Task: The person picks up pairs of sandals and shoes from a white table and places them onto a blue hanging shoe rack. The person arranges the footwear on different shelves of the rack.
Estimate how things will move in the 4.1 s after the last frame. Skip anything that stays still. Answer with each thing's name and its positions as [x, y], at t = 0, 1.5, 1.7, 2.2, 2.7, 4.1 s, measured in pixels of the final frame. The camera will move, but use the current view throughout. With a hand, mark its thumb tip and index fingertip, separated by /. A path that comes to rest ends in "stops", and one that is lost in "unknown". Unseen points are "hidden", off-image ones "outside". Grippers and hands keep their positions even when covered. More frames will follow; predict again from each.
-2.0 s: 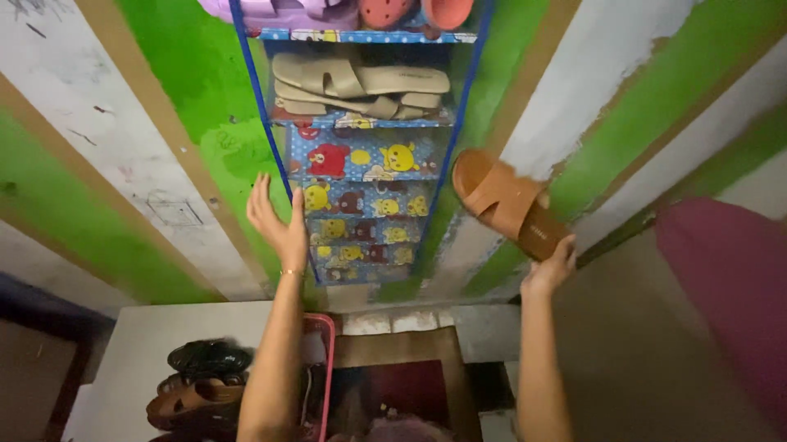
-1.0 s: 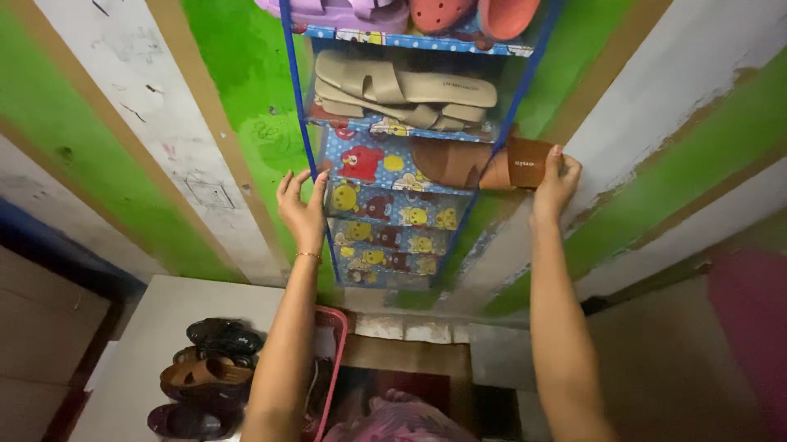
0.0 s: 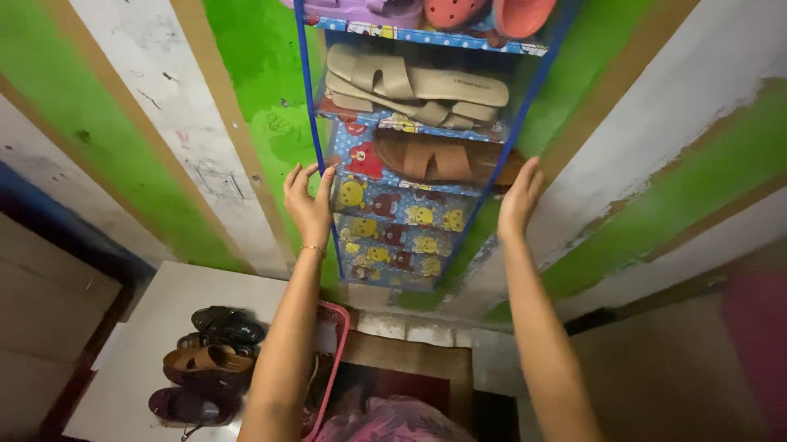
brown slide sandal: [449, 161] [403, 154] [400, 154] [403, 155] [405, 156] [399, 154]
left hand: [331, 171]/[319, 167] [357, 178]/[315, 124] [357, 176]/[329, 124] [321, 146]/[322, 120] [328, 145]/[321, 120] [352, 164]/[339, 143]
right hand: [535, 157]/[538, 163] [450, 186]/[481, 159] [449, 179]/[468, 154] [482, 189]/[489, 162] [481, 173]/[484, 161] [445, 184]/[452, 160]

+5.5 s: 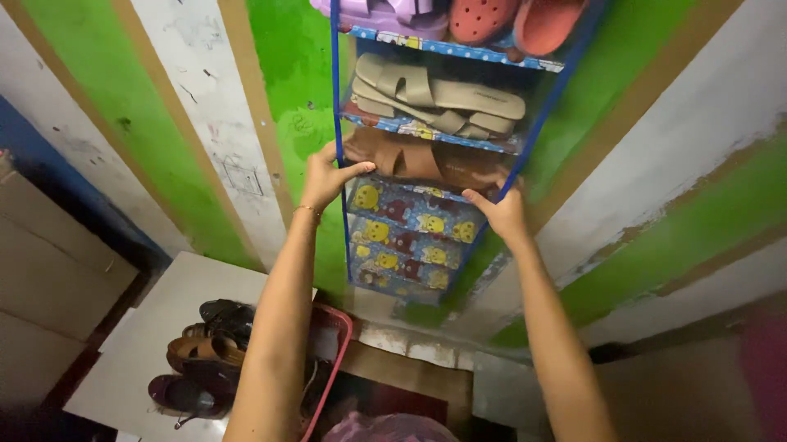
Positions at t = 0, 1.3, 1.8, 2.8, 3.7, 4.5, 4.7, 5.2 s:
left hand: [375, 168]/[362, 158] [354, 137]/[351, 136] [362, 136]/[355, 126] [373, 152]/[354, 147] [379, 157]/[351, 126] [375, 169]/[354, 127] [381, 179]/[354, 136] [383, 167]/[362, 128]
right hand: [465, 192]/[476, 176] [495, 182]/[496, 173] [486, 173]/[488, 163] [483, 170]/[492, 159] [478, 193]/[482, 171] [509, 172]/[491, 160] [463, 196]/[486, 166] [478, 175]/[483, 172]

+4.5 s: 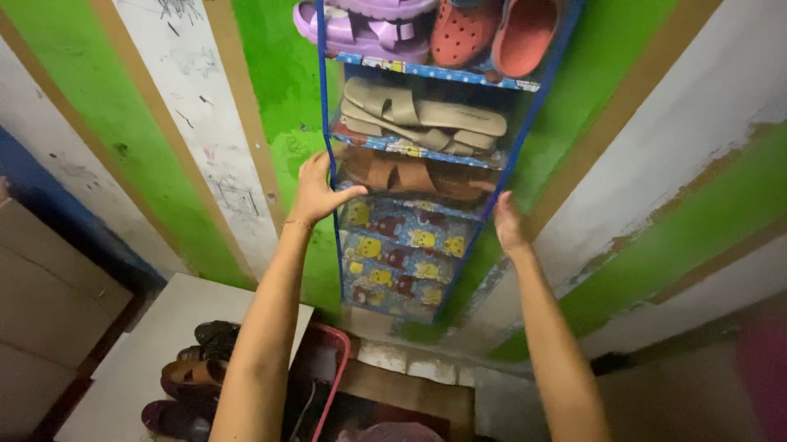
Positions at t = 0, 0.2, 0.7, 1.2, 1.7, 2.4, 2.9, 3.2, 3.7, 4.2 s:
left hand: [367, 190]/[345, 150] [373, 199]/[345, 158] [374, 188]/[352, 151] [368, 182]/[345, 159] [318, 245]/[298, 208] [195, 344]/[197, 339] [141, 382]/[128, 382] [148, 401]/[130, 396] [170, 405]/[153, 406] [183, 409]/[167, 417]
right hand: [498, 189]/[480, 178] [454, 213]/[475, 183] [467, 192]/[472, 189] [468, 198]/[478, 195] [449, 242]/[496, 238] [315, 334]/[306, 322] [217, 359]/[220, 355] [207, 369]/[210, 364] [202, 380]/[209, 375] [209, 384]/[209, 375]

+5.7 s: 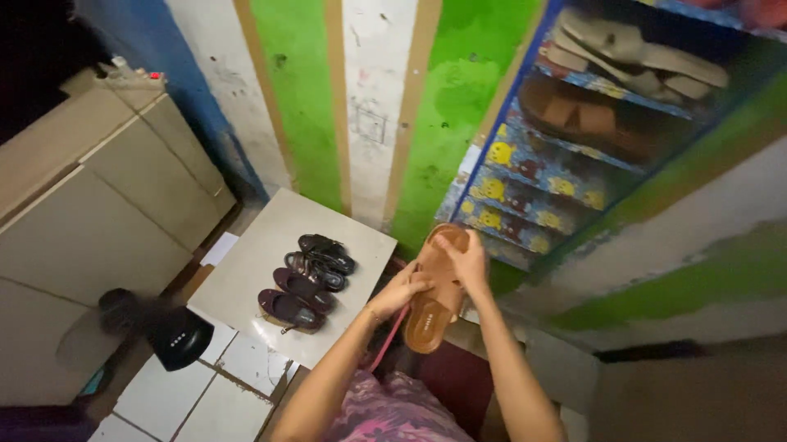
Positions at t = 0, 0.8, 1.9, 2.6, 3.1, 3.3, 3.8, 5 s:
brown slide sandal: [437, 287] [543, 352] [561, 331] [582, 326] [550, 291] [564, 292] [541, 305] [575, 293]
left hand: [441, 286]/[436, 261] [545, 287]/[540, 292] [568, 315]/[556, 318] [583, 313]/[563, 309] [550, 291]/[536, 276] [589, 304]/[547, 282] [540, 264]/[523, 251] [612, 296]/[533, 254]
right hand: [438, 236]/[455, 233] [540, 290]/[550, 291] [587, 291]/[605, 282] [571, 307]/[581, 281] [541, 314]/[549, 311] [576, 306]/[567, 304] [568, 321]/[560, 324] [588, 324]/[577, 316]

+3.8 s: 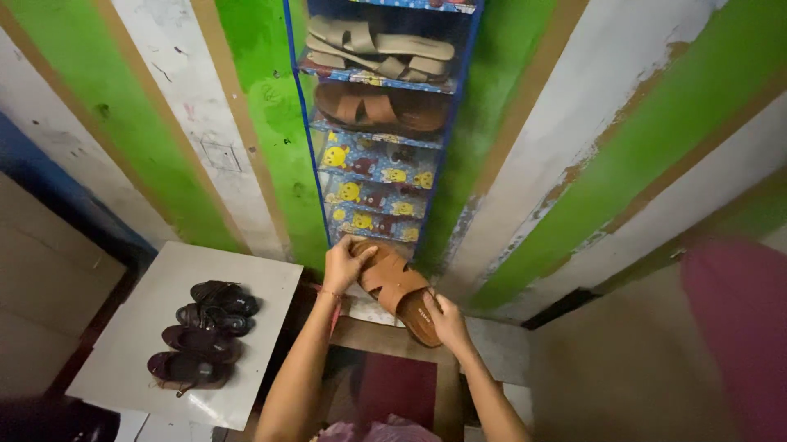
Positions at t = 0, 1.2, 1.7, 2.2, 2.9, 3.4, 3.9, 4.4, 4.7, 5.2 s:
brown slide sandal: [396, 289] [398, 267] [404, 276] [405, 282] [410, 280] [408, 286] [409, 276] [397, 277] [384, 273] [348, 255]
left hand: [381, 249]/[367, 242] [419, 260]/[359, 241] [374, 254]/[366, 241] [360, 256]/[358, 255] [399, 290]/[404, 256] [402, 277]/[418, 264] [364, 258]/[364, 256] [355, 263]/[351, 251] [356, 262]/[349, 248] [290, 230]/[295, 223]
right hand: [424, 297]/[426, 302] [415, 293]/[417, 288] [427, 310]/[436, 279] [443, 288]/[459, 264] [455, 267]/[461, 256] [435, 274]/[443, 257] [465, 267]/[465, 256] [452, 257]/[449, 263] [420, 253]/[428, 257] [404, 242]/[405, 250]

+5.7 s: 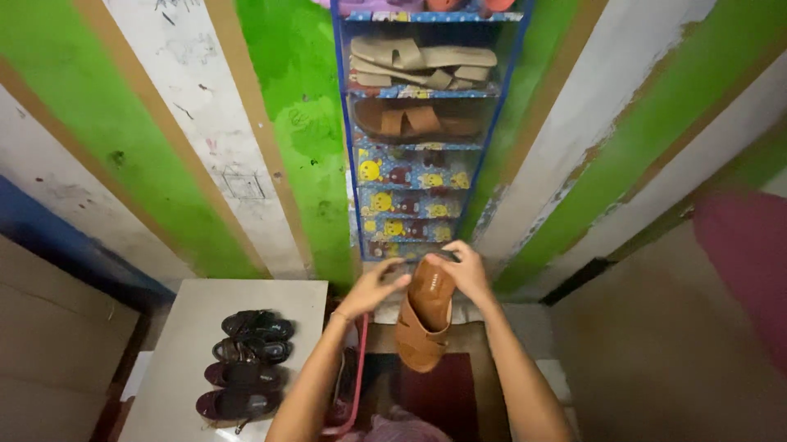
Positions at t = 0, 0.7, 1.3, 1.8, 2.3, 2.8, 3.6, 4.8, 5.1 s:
brown slide sandal: [427, 312] [380, 299] [388, 307] [397, 296] [404, 285] [403, 263] [398, 234] [291, 129] [292, 117]
left hand: [412, 279]/[405, 260] [337, 263]/[342, 274] [340, 265]/[335, 271] [349, 270]/[350, 269] [370, 258]/[352, 252] [387, 237]/[363, 247] [359, 224]/[341, 238] [245, 151]/[256, 158] [241, 121]/[251, 132]
right hand: [427, 258]/[439, 249] [399, 296]/[404, 289] [405, 296]/[410, 292] [446, 267]/[440, 273] [451, 297]/[449, 293] [438, 270]/[438, 276] [461, 224]/[457, 224] [466, 139]/[480, 128] [464, 137]/[478, 120]

